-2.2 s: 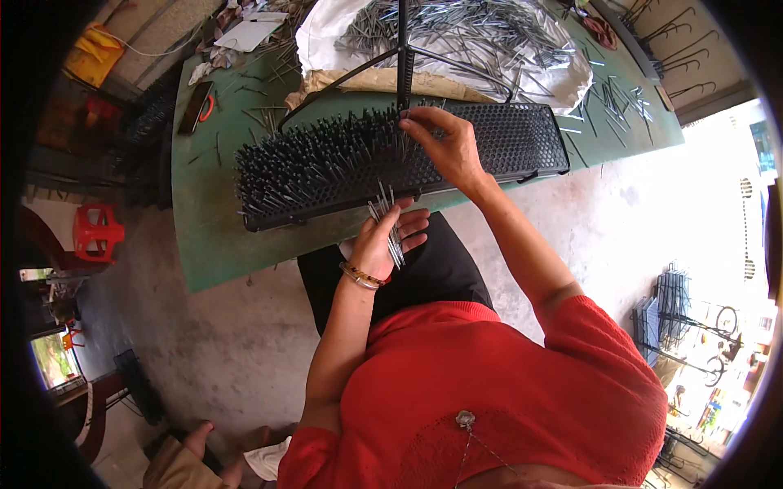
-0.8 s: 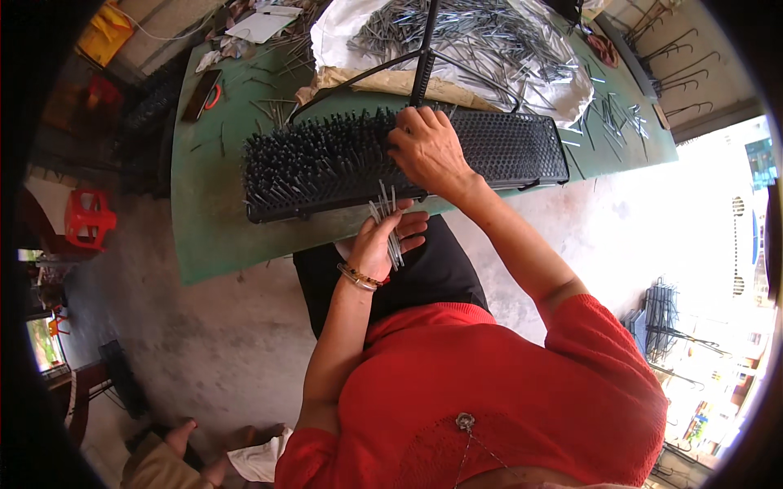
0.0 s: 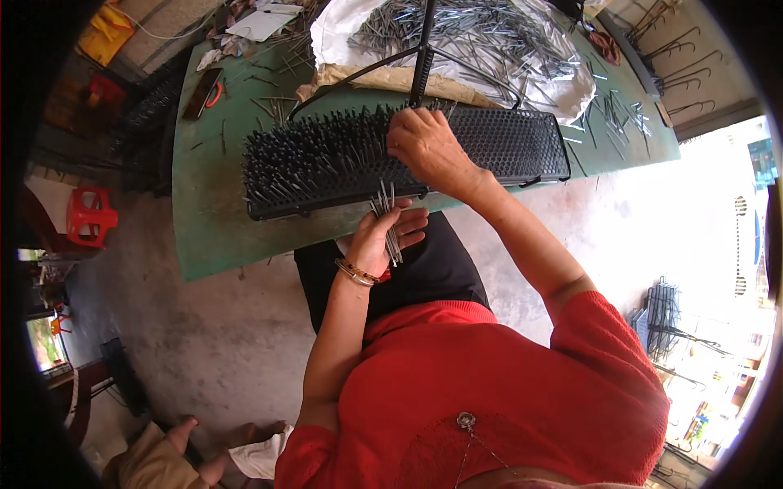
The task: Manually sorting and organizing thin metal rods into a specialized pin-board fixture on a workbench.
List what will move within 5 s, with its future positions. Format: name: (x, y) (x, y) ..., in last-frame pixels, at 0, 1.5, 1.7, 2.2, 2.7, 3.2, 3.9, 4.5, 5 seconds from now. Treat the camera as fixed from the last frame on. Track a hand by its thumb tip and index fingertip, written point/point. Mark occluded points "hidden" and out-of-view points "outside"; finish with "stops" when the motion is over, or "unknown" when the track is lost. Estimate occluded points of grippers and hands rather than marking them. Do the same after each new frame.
small bunch of thin metal rods: (388, 225) (380, 239) (378, 237) (374, 234) (379, 232) (379, 235) (376, 233) (378, 234) (388, 238)
left hand: (396, 209)/(409, 201) (381, 224)/(401, 213) (379, 220)/(400, 210) (375, 219)/(398, 214) (377, 216)/(399, 209) (381, 217)/(400, 209) (379, 219)/(396, 209) (378, 218)/(401, 207) (387, 216)/(410, 208)
right hand: (396, 150)/(396, 143) (369, 144)/(369, 132) (367, 156)/(362, 139) (374, 161)/(365, 143) (368, 160)/(350, 144) (370, 160)/(351, 142) (373, 159)/(358, 141) (376, 195)/(376, 193) (386, 133)/(384, 120)

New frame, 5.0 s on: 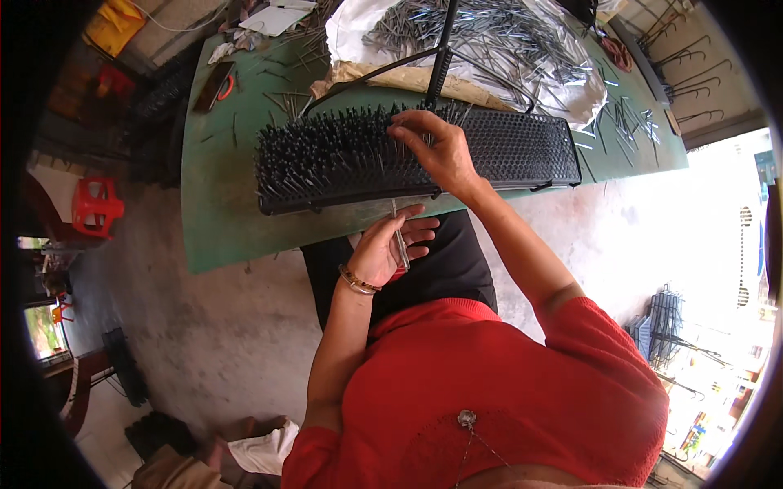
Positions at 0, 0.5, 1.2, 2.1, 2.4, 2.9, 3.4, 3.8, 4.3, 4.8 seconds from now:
right hand: (401, 132)/(399, 120) (397, 134)/(397, 121) (390, 156)/(380, 139) (421, 134)/(420, 125) (422, 133)/(424, 121) (427, 134)/(429, 123) (412, 149)/(412, 137) (409, 153)/(407, 142) (406, 159)/(406, 149) (493, 138)/(498, 125)

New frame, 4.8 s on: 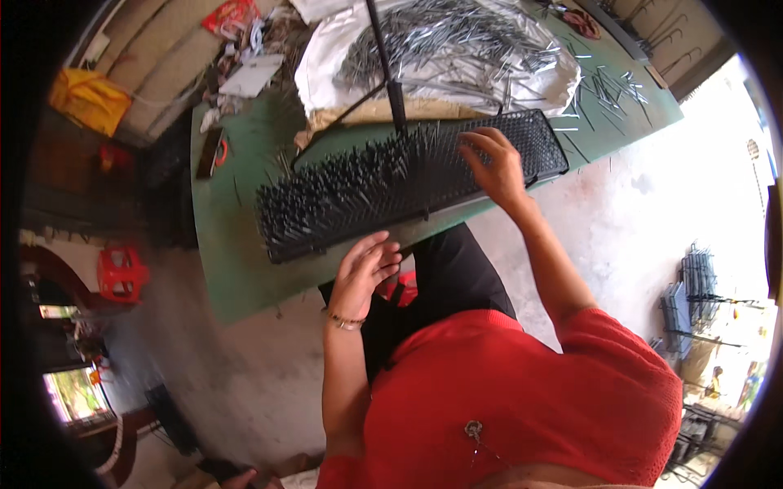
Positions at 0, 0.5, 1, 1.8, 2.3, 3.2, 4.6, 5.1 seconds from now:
large bunch of thin metal rods: hidden hidden hidden hidden (427, 40) (384, 55) (365, 23) (273, 86)
left hand: (376, 248)/(384, 235) (309, 89)/(314, 87) (418, 55)/(401, 42) (431, 59)/(408, 33) (430, 52)/(422, 41) (394, 53)/(392, 56) (379, 22)/(382, 25) (291, 85)/(297, 81)
right hand: (467, 149)/(470, 135) (525, 147)/(535, 132) (530, 161)/(539, 140) (530, 163)/(537, 141) unknown

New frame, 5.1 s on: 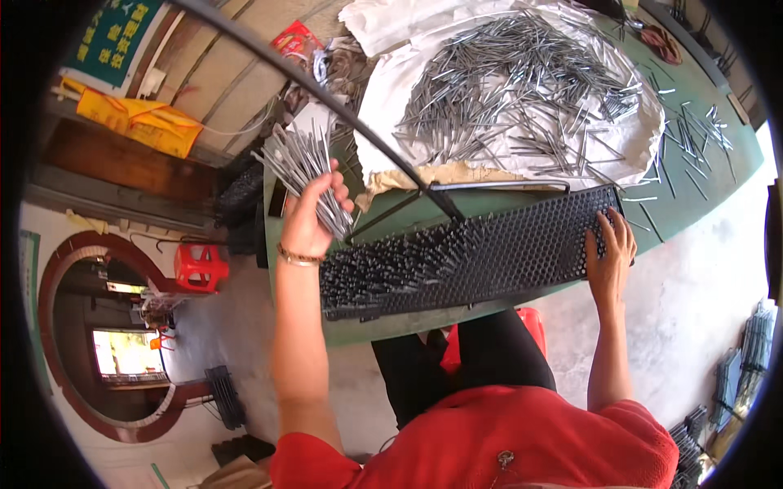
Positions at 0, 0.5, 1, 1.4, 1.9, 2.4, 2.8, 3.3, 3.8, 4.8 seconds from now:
large bunch of thin metal rods: (312, 177) (419, 327) (424, 334) (412, 342) (403, 348) (406, 346) (404, 346) (402, 345) (398, 345) (409, 354)
left hand: (328, 177)/(338, 166) (441, 341)/(447, 327) (441, 346)/(448, 330) (428, 354)/(431, 332) (421, 358)/(424, 347) (425, 356)/(427, 346) (422, 353)/(424, 344) (419, 351)/(422, 344) (416, 353)/(419, 343) (428, 367)/(429, 361)
right hand: (596, 235)/(604, 215) (447, 313)/(447, 296) (453, 304)/(454, 301) (399, 283)/(403, 270) (378, 287)/(379, 273) (379, 288)/(373, 276) (382, 292)/(371, 279) (385, 284)/(372, 268) (386, 289)/(375, 279) (397, 323)/(399, 315)

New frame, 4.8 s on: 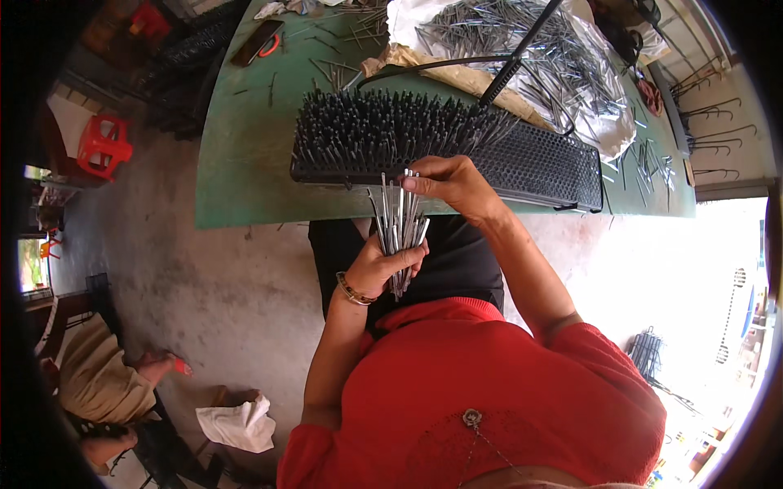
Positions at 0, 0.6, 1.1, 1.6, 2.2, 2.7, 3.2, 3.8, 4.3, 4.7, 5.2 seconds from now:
left hand: (423, 252)/(422, 247) (415, 246)/(419, 234) (408, 247)/(411, 224) (410, 244)/(412, 229) (411, 247)/(414, 227) (416, 249)/(419, 232) (416, 247)/(419, 227) (415, 247)/(417, 224) (416, 246)/(419, 227) (416, 247)/(419, 226) (417, 244)/(419, 237)
right hand: (408, 186)/(402, 182) (438, 134)/(433, 131) (425, 133)/(424, 121) (420, 139)/(423, 126) (407, 159)/(401, 141) (408, 156)/(399, 139) (407, 157)/(398, 139) (413, 154)/(404, 141) (410, 154)/(399, 135) (414, 158)/(400, 140) (416, 158)/(398, 141)

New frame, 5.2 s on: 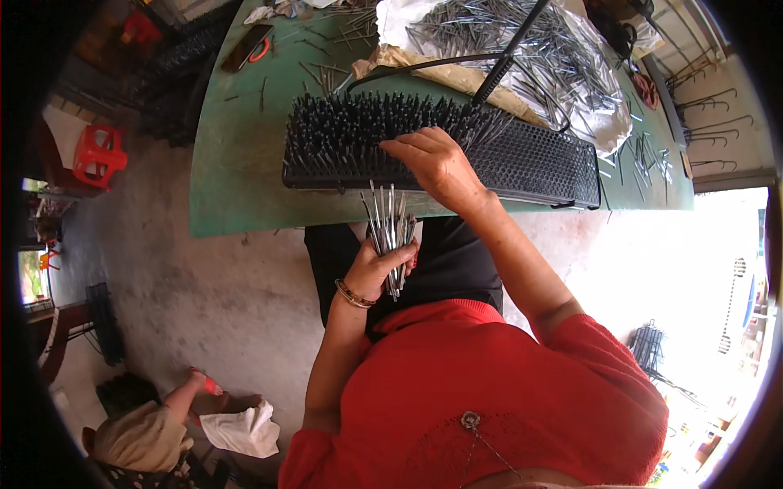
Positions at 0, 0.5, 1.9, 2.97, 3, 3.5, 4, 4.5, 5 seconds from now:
large bunch of thin metal rods: (391, 237) (391, 237) (376, 238) (374, 237) (374, 237) (376, 239) (374, 239) (389, 248) (392, 242)
left hand: (413, 247)/(414, 240) (413, 246)/(413, 246) (400, 251)/(401, 241) (396, 246)/(399, 239) (396, 245)/(399, 241) (398, 248)/(400, 245) (396, 250)/(398, 244) (411, 265)/(415, 253) (413, 254)/(416, 244)
right hand: (409, 160)/(390, 144) (404, 158)/(390, 141) (392, 195)/(388, 197) (387, 162)/(383, 151) (387, 162)/(385, 151) (391, 163)/(390, 154) (387, 165)/(388, 153) (374, 202)/(374, 200) (401, 148)/(398, 124)

